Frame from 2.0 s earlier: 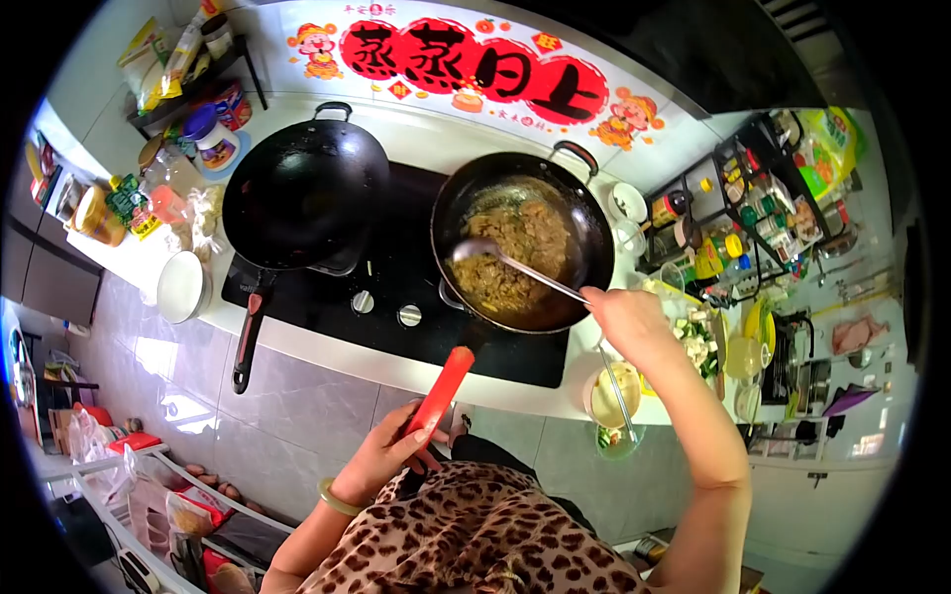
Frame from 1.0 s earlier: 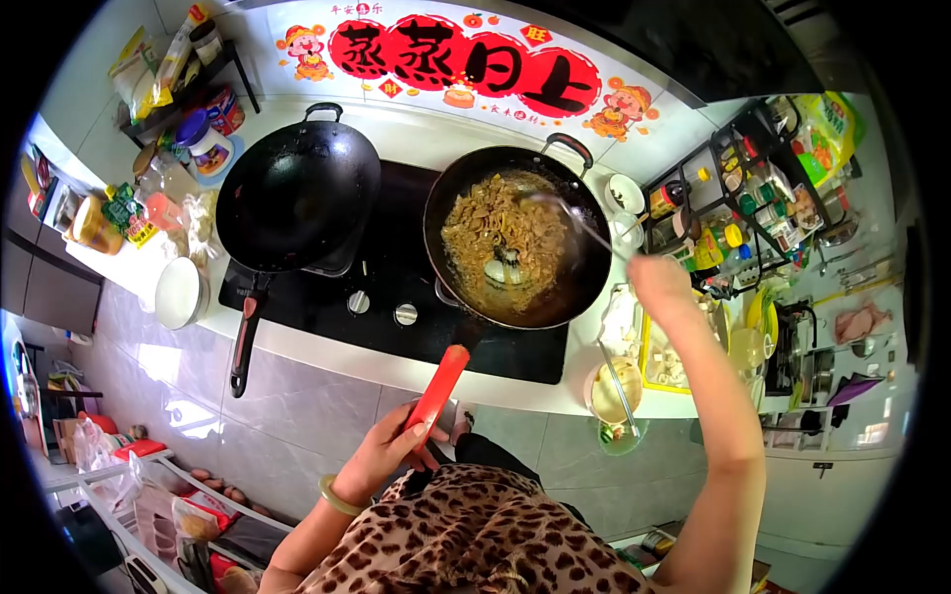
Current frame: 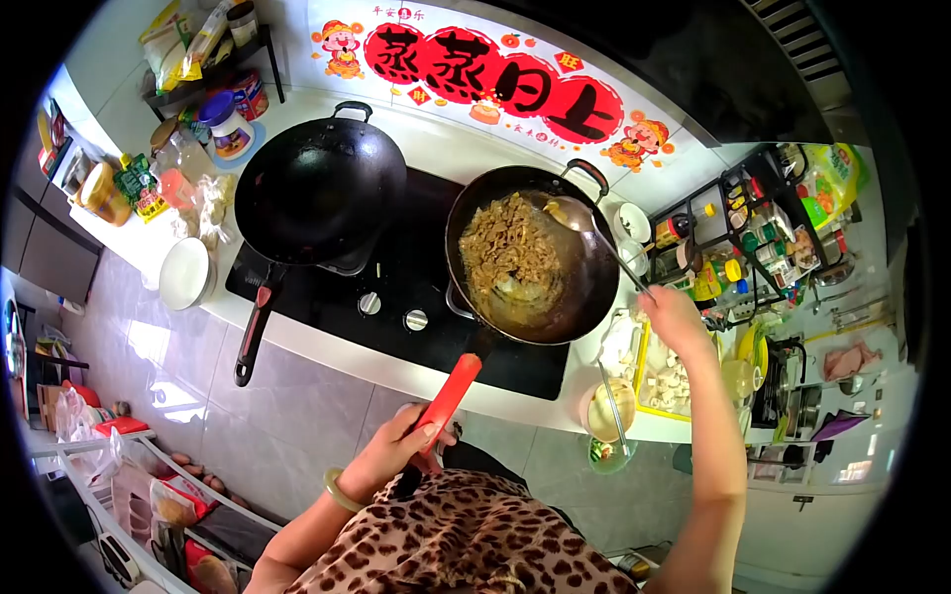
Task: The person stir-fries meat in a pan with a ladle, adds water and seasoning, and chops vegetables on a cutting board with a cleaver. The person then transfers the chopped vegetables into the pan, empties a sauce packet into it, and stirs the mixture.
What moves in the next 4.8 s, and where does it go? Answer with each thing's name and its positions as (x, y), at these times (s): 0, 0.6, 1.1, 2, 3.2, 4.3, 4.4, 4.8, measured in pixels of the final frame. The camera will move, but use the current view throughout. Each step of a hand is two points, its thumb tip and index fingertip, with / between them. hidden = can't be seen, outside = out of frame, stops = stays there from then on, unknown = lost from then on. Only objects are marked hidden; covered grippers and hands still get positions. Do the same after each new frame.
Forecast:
long metal ladle: (602, 239) (590, 270) (602, 261) (574, 338) (563, 293) (555, 320) (568, 280) (541, 231)
right hand: (632, 276)/(638, 281) (634, 313)/(639, 317) (645, 303)/(649, 307) (642, 361)/(646, 364) (611, 327)/(621, 333) (614, 351)/(620, 352) (618, 313)/(623, 316) (579, 258)/(585, 265)

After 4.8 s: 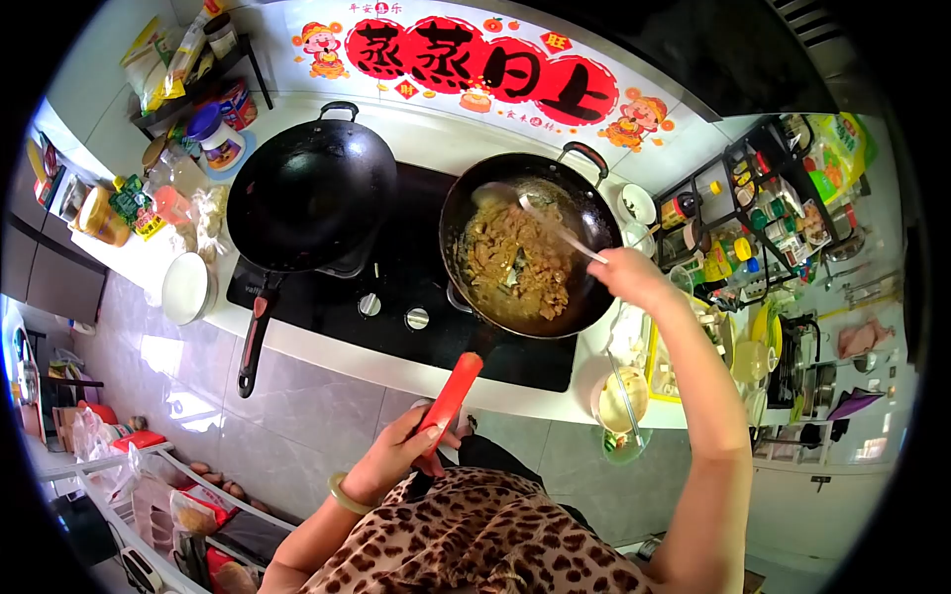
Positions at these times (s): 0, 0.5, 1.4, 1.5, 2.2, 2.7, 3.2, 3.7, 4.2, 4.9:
long metal ladle: (542, 220) (602, 318) (603, 221) (597, 201) (595, 326) (615, 225) (598, 258) (550, 295) (588, 333) (600, 335)
right hand: (583, 246)/(590, 252) (691, 330)/(686, 325) (653, 252)/(656, 257) (642, 233)/(646, 238) (651, 362)/(661, 367) (636, 260)/(641, 263) (637, 307)/(643, 312) (632, 303)/(620, 292) (652, 354)/(664, 355) (622, 367)/(631, 376)

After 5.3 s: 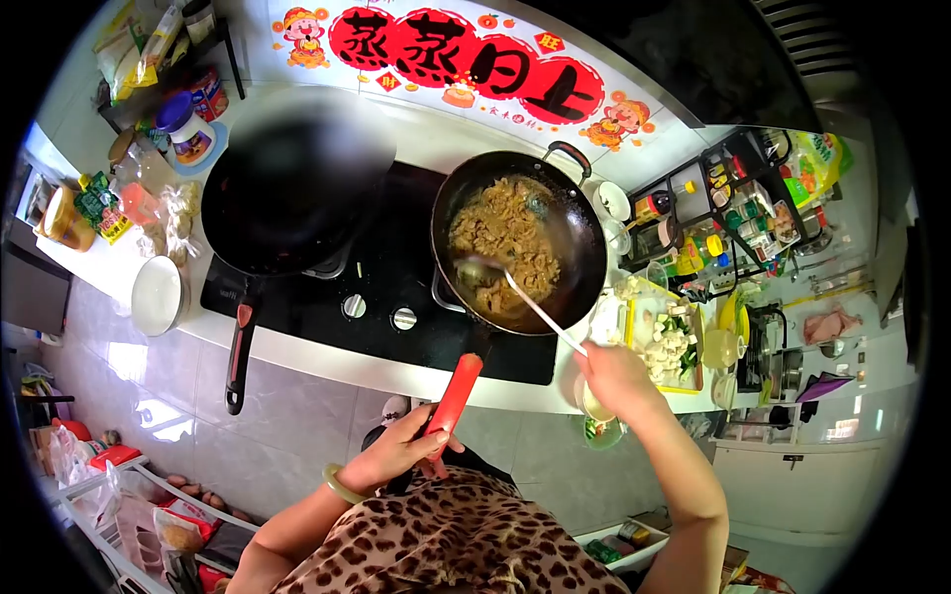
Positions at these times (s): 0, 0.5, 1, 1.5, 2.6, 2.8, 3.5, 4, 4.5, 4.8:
black wok with red handle: (519, 244) (525, 244) (529, 255) (532, 258) (530, 249) stops
long metal ladle: (525, 297) (554, 216) (560, 314) (528, 280) (574, 314) (594, 329) (597, 293) (551, 302) (535, 229) (576, 318)
right hand: (571, 335)/(579, 340) (569, 243)/(571, 258) (609, 342)/(609, 343) (559, 303)/(562, 311) (639, 319)/(643, 318) (661, 347)/(666, 348) (627, 335)/(632, 340) (600, 332)/(607, 335) (566, 256)/(567, 269) (639, 342)/(647, 342)

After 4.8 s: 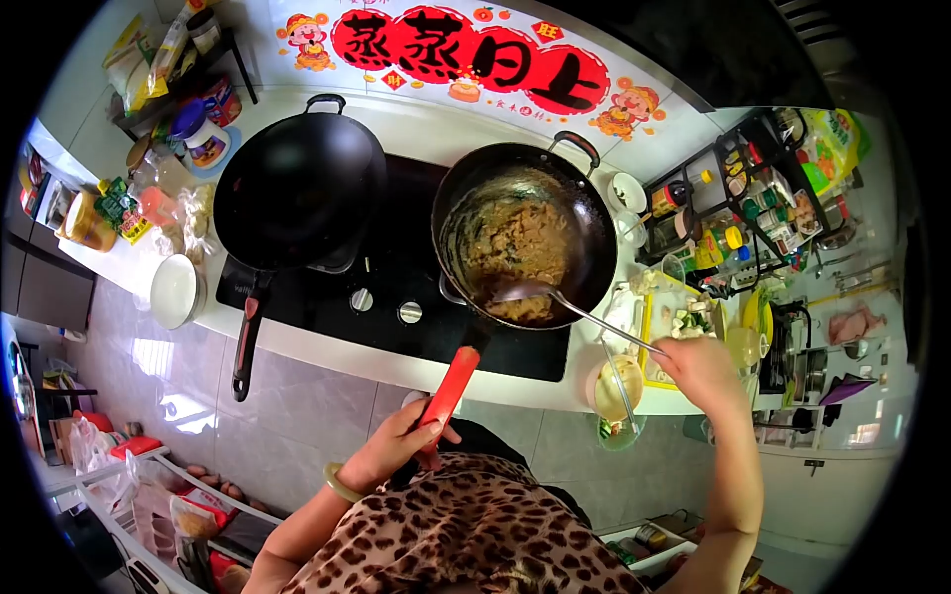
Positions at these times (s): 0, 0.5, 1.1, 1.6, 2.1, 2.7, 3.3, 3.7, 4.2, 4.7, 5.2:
long metal ladle: (580, 312) (575, 200) (599, 308) (608, 225) (540, 312) (557, 196) (578, 321) (569, 192) (594, 306) (614, 218) (567, 307)
right hand: (644, 338)/(654, 338) (620, 233)/(627, 240) (642, 361)/(646, 370) (629, 265)/(634, 268) (593, 356)/(603, 361) (588, 226)/(596, 236) (644, 338)/(655, 340) (611, 219)/(620, 224) (640, 359)/(646, 369) (637, 257)/(641, 262) (619, 341)/(624, 344)

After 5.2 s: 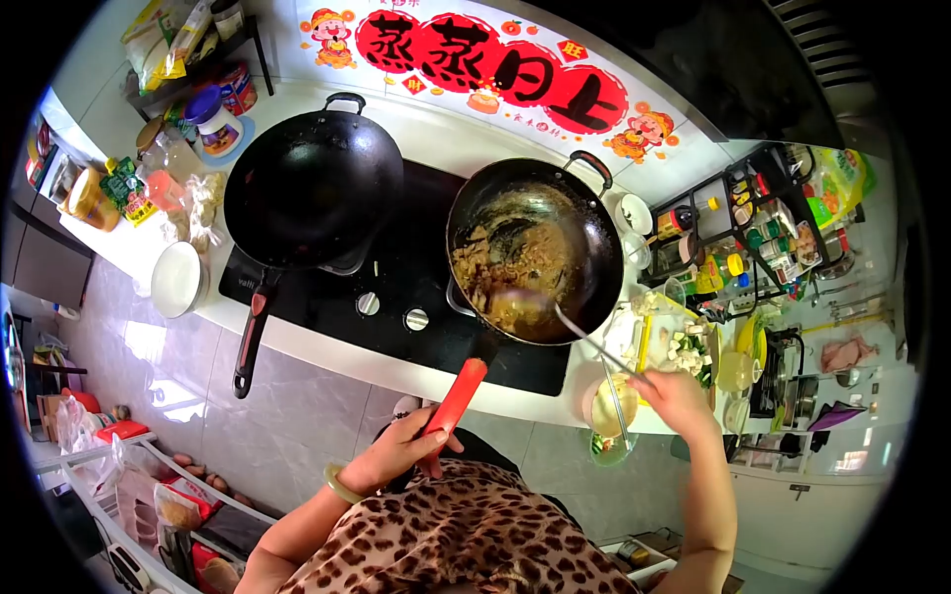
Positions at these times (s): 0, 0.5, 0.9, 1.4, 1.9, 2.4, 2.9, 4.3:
black wok with red handle: (535, 251) (534, 251) (533, 252) (534, 253) (533, 252) (532, 253) (531, 253) (537, 273)
long metal ladle: (571, 325) (595, 227) (556, 307) (583, 264) (590, 330) (555, 293) (548, 305) (606, 346)
left hand: (432, 409)/(441, 400) (430, 409)/(440, 398) (430, 409)/(439, 400) (431, 409)/(438, 404) (432, 410)/(442, 400) (431, 409)/(442, 397) (432, 412)/(442, 396) (585, 436)/(578, 429)
right hand: (620, 361)/(624, 364) (624, 268)/(630, 273) (628, 320)/(630, 322) (628, 295)/(633, 300) (647, 362)/(646, 362) (606, 334)/(606, 332) (612, 341)/(612, 338) (615, 470)/(607, 466)

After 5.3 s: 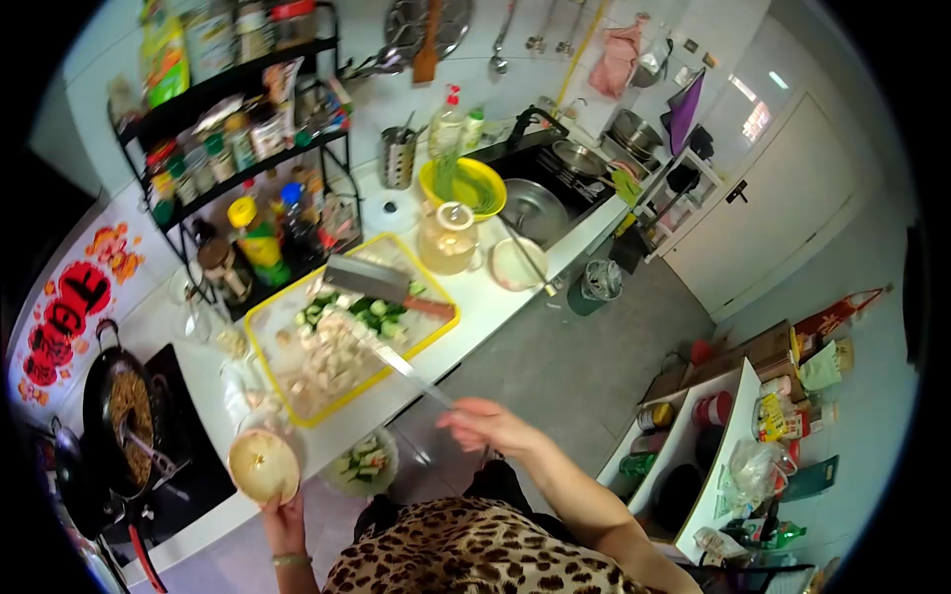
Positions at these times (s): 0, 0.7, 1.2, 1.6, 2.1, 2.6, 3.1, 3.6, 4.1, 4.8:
sauce-stained cream bowl: (264, 466) (552, 228) (570, 168) (559, 151) (556, 149) (560, 139) (561, 138) (558, 144) stops
pair of metal chopsticks: (409, 371) (597, 238) hidden hidden hidden hidden hidden hidden hidden hidden
left hand: (261, 467)/(253, 451) (536, 229)/(527, 224) (562, 165)/(544, 168) (554, 149)/(534, 157) (553, 150)/(536, 159) (558, 145)/(536, 159) (559, 145)/(539, 156) (559, 149)/(537, 155) (556, 153)/(532, 158) (556, 155)/(532, 161)
right hand: (440, 394)/(428, 401) (593, 237)/(585, 246) (555, 205)/(560, 217) (532, 111)/(529, 117) (511, 99)/(507, 104) stops

